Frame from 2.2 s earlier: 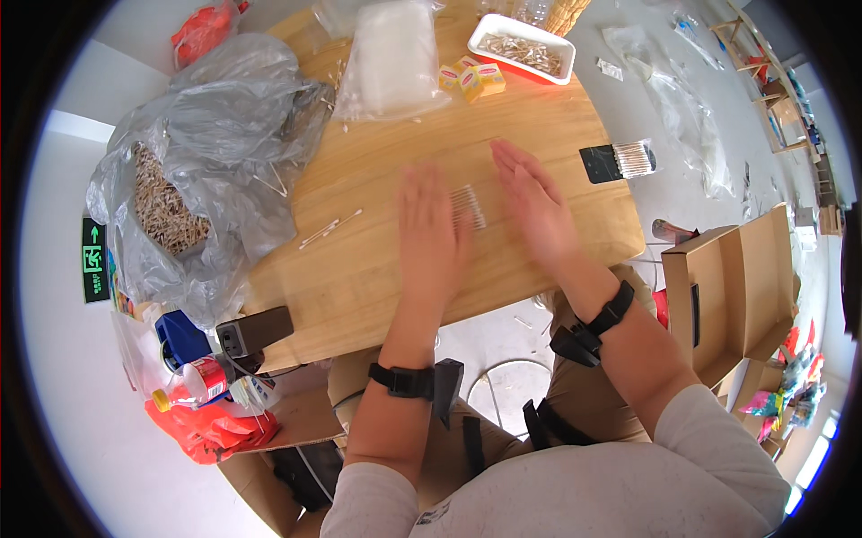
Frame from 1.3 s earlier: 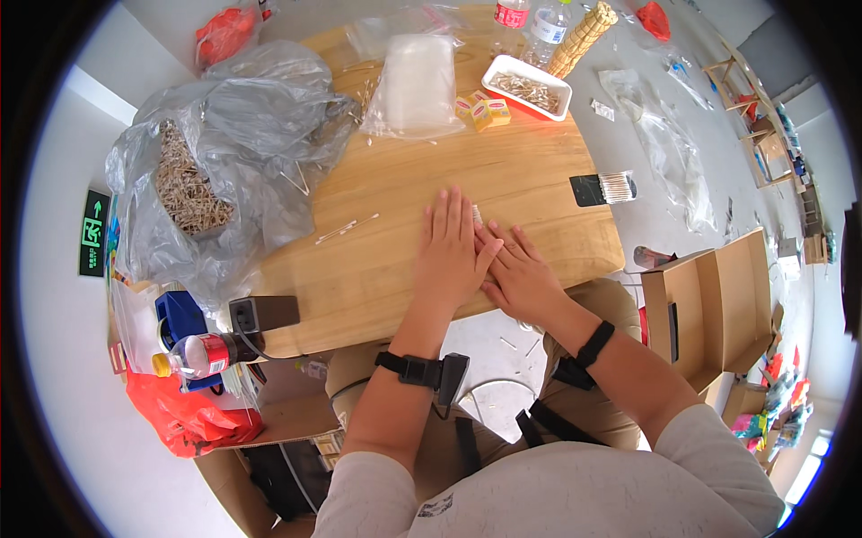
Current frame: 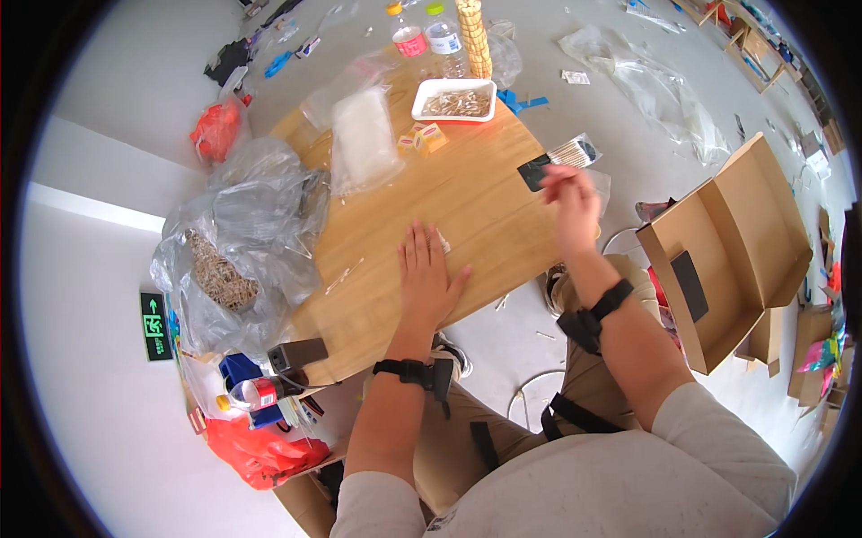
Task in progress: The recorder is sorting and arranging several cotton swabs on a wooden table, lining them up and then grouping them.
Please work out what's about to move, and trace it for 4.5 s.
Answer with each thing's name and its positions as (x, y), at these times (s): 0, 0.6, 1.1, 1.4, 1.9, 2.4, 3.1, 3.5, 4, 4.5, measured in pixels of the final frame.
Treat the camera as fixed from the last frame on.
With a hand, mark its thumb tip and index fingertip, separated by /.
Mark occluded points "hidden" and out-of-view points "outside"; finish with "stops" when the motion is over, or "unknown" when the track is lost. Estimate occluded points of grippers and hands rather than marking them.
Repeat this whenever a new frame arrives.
row of cotton swabs: (440, 243) (499, 205) (518, 190) (531, 181) (553, 166) (568, 159) stops
left hand: (470, 269)/(435, 228) (532, 230)/(489, 191) unknown
right hand: (569, 186)/(557, 170) (585, 149)/(576, 151) (575, 151)/(566, 147) (576, 149)/(567, 146) (588, 143)/(574, 138) (584, 147)/(574, 143) (615, 137)/(611, 131) (485, 209)/(483, 212) (492, 205)/(492, 206) (492, 208)/(494, 210)

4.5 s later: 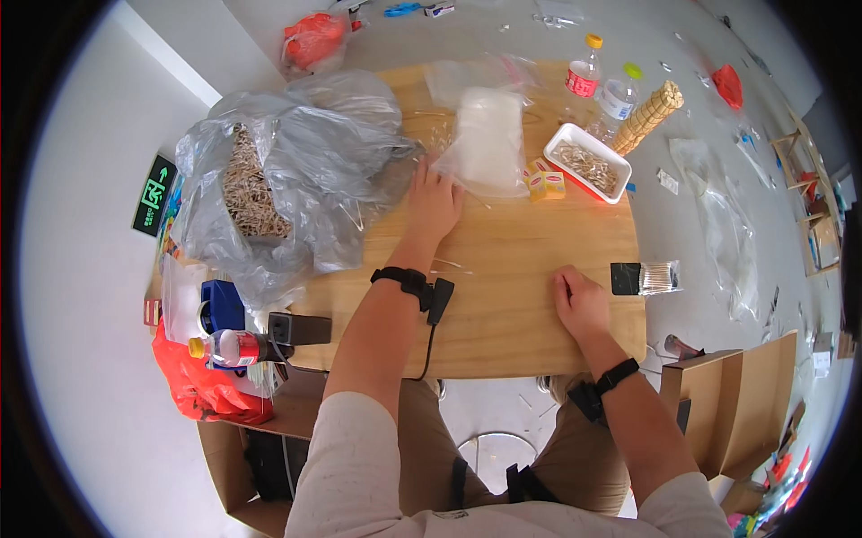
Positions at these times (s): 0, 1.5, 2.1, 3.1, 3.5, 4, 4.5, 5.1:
small bunch of cotton swabs: hidden (417, 182) (399, 179) (446, 256) (478, 275) (484, 297) (484, 297) (493, 283)
left hand: (464, 185)/(459, 163) (413, 187)/(412, 182) (391, 183)/(391, 175) (452, 259)/(456, 244) (475, 285)/(481, 276) (472, 326)/(461, 294) (471, 428)/(468, 393) (508, 298)/(481, 255)

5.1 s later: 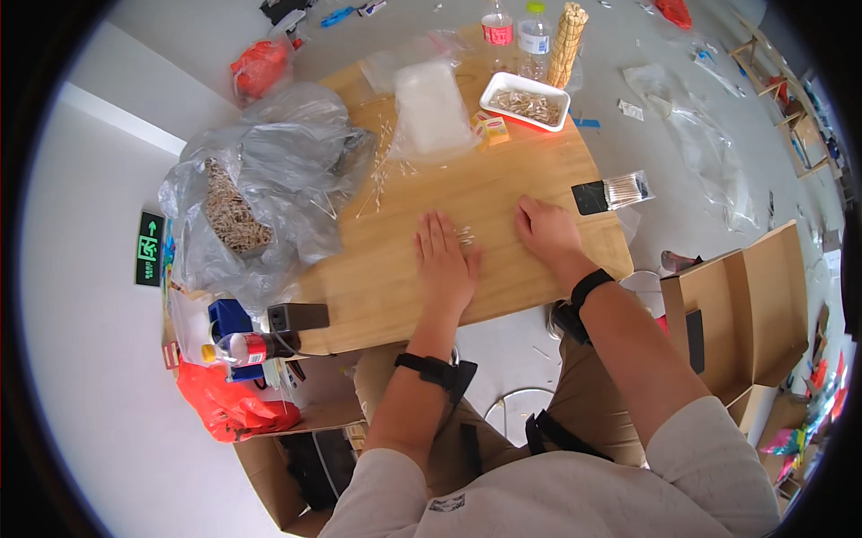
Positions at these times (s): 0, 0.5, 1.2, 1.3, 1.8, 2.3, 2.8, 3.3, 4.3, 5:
small bunch of cotton swabs: (462, 237) (473, 260) (463, 247) (463, 247) (459, 258) (457, 242) (465, 241) (462, 247) (475, 252) (475, 250)
left hand: (483, 249)/(446, 214) (500, 274)/(458, 237) (476, 263)/(461, 233) (484, 270)/(457, 235) (512, 306)/(478, 261) (493, 279)/(456, 239) (468, 256)/(460, 223) (464, 260)/(461, 231) (501, 278)/(463, 237) (496, 277)/(468, 237)

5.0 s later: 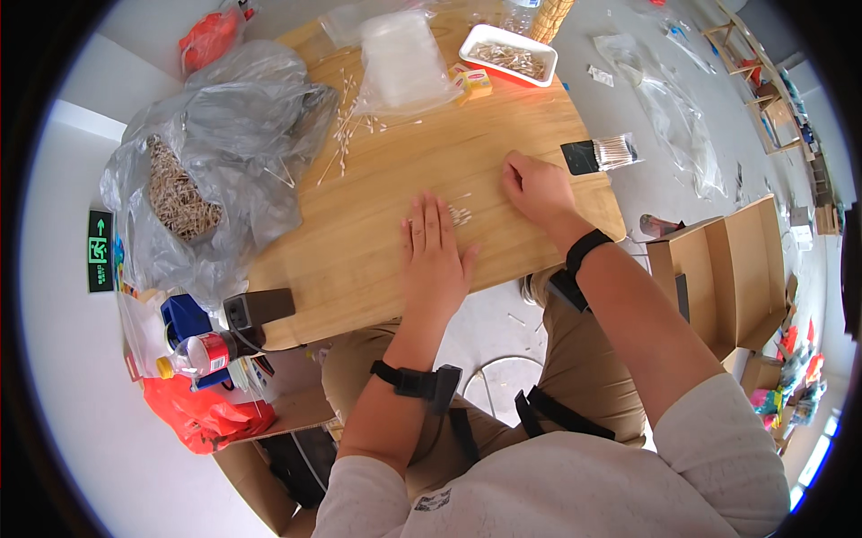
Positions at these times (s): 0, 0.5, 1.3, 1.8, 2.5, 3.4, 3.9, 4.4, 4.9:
single cotton swab: (329, 167) (329, 167) (329, 167) (329, 167) (329, 167) (329, 167) (329, 167) (329, 167) (345, 205)
left hand: (478, 244)/(446, 201) (440, 221)/(440, 192) (435, 214)/(439, 199) (441, 223)/(439, 217) (440, 225)/(439, 217) (447, 234)/(442, 200) (392, 202)/(379, 177) (363, 192)/(344, 172) (344, 217)/(341, 214)

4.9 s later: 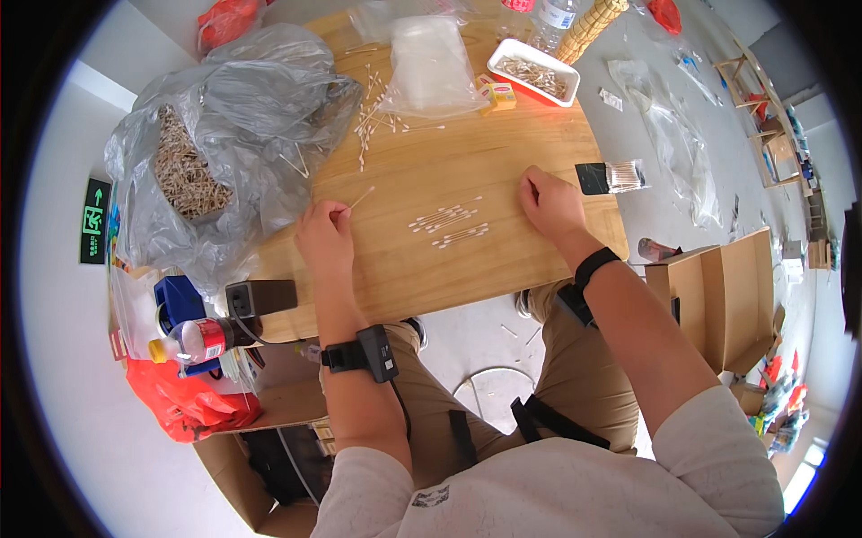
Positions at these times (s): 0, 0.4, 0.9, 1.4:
single cotton swab: (360, 199) (439, 195) hidden hidden
left hand: (353, 211)/(351, 209) (430, 197)/(426, 196) (466, 246)/(459, 216) (468, 232)/(461, 194)
right hand: (533, 184)/(537, 186) (533, 184)/(537, 185) (536, 184)/(536, 187) (533, 188)/(504, 183)

